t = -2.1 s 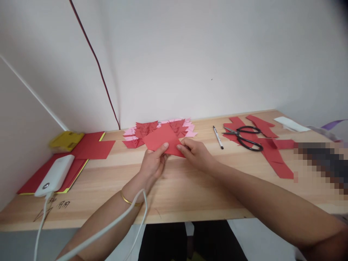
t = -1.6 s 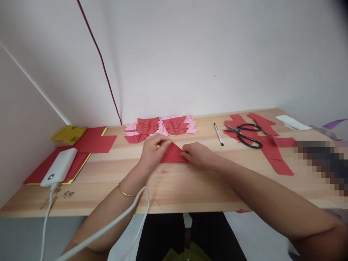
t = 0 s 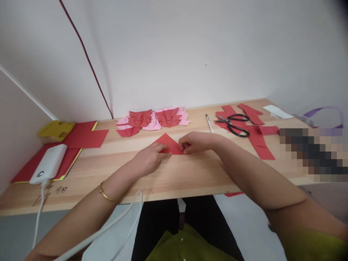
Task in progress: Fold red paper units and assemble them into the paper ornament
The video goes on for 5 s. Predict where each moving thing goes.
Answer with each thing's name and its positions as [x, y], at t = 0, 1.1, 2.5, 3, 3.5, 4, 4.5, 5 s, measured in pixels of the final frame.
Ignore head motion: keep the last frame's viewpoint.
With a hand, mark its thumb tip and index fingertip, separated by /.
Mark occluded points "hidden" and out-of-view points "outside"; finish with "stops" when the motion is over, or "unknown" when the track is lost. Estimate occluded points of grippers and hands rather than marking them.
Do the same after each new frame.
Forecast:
red square origami paper: [169, 145] [168, 145] [168, 146] [170, 146] [165, 131] [163, 129] stops
right hand: [188, 152]/[184, 153] [188, 154]/[190, 147] [191, 153]/[193, 147] [178, 143]/[177, 140] [174, 137]/[177, 138] [173, 131]/[178, 135] stops

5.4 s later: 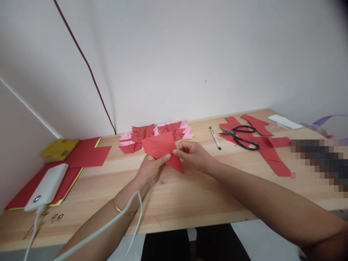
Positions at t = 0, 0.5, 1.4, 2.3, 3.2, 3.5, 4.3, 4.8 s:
red square origami paper: [163, 148] [166, 148] [169, 145] [166, 142] [173, 145] [173, 162] [182, 166] [181, 165]
left hand: [172, 155]/[169, 146] [172, 156]/[173, 149] [186, 165]/[184, 171] [182, 160]/[182, 167] [149, 143]/[147, 148] [166, 157]/[168, 159] [178, 171]/[183, 173] [183, 177]/[185, 165]
right hand: [174, 151]/[179, 156] [175, 148]/[180, 154] [178, 146]/[183, 152] [178, 143]/[182, 148] [182, 143]/[185, 147] [179, 154]/[182, 158] [191, 169]/[194, 165] [203, 176]/[201, 165]

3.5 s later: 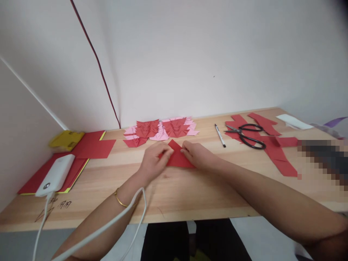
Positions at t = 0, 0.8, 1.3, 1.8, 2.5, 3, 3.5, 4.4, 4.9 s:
red square origami paper: [177, 157] [185, 162] [184, 160] [184, 160] [182, 159] [182, 160] [183, 159] [179, 161] [177, 160]
left hand: [171, 151]/[172, 154] [181, 166]/[187, 168] [186, 172]/[188, 161] [183, 172]/[190, 166] [182, 173]/[191, 163] [183, 174]/[193, 171] [185, 174]/[189, 163] unknown
right hand: [183, 149]/[185, 153] [195, 165]/[197, 161] [206, 172]/[205, 161] [205, 171]/[205, 161] [193, 171]/[200, 163] [196, 172]/[200, 163] [196, 173]/[199, 163] [196, 172]/[200, 163] [199, 171]/[201, 163]

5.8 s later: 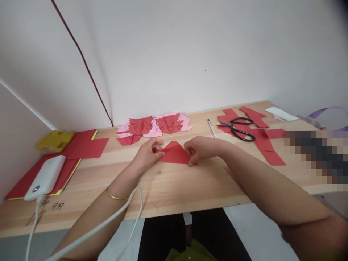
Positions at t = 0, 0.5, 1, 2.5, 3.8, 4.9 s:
red square origami paper: [174, 154] [169, 140] [164, 135] [170, 136] [173, 151] [174, 151]
left hand: [164, 153]/[162, 147] [162, 144]/[158, 131] [160, 141]/[158, 140] [160, 141]/[158, 141] [161, 156]/[159, 159] [163, 155]/[157, 161]
right hand: [191, 165]/[193, 156] [179, 149]/[176, 147] [178, 151]/[180, 153] [176, 139]/[175, 138] [183, 153]/[188, 155] [182, 153]/[187, 154]

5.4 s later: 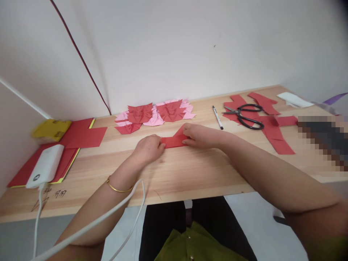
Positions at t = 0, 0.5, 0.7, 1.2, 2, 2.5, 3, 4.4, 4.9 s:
red square origami paper: [176, 140] [176, 139] [176, 139] [179, 138] [178, 140] [177, 140] [178, 139] [177, 149] [177, 149]
left hand: [164, 144]/[160, 148] [165, 145]/[160, 149] [164, 145]/[160, 149] [170, 148]/[182, 146] [162, 147]/[171, 151] [163, 148]/[169, 153] [162, 150]/[164, 155] [173, 153]/[177, 151] [173, 152]/[176, 150]
right hand: [184, 142]/[186, 142] [185, 143]/[187, 143] [185, 143]/[187, 142] [186, 143]/[181, 137] [189, 142]/[180, 141] [196, 142]/[185, 149] [201, 142]/[190, 149] [186, 133]/[182, 135] [184, 134]/[181, 136]

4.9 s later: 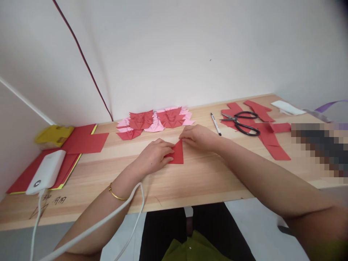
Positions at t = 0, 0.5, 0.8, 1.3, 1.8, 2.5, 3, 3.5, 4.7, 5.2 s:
red square origami paper: [177, 154] [171, 151] stops
left hand: [173, 158]/[176, 156] [171, 155]/[169, 153] [170, 154]/[166, 153] [172, 154]/[169, 148] [172, 154]/[178, 155] [170, 156]/[175, 161] unknown
right hand: [184, 140]/[181, 142] [183, 142]/[179, 144] [182, 150]/[178, 152] [180, 146]/[175, 143] [181, 150]/[178, 153] [178, 153]/[179, 152] [182, 147]/[184, 143] [182, 147]/[185, 142] [179, 150]/[181, 146] [178, 151]/[181, 146]

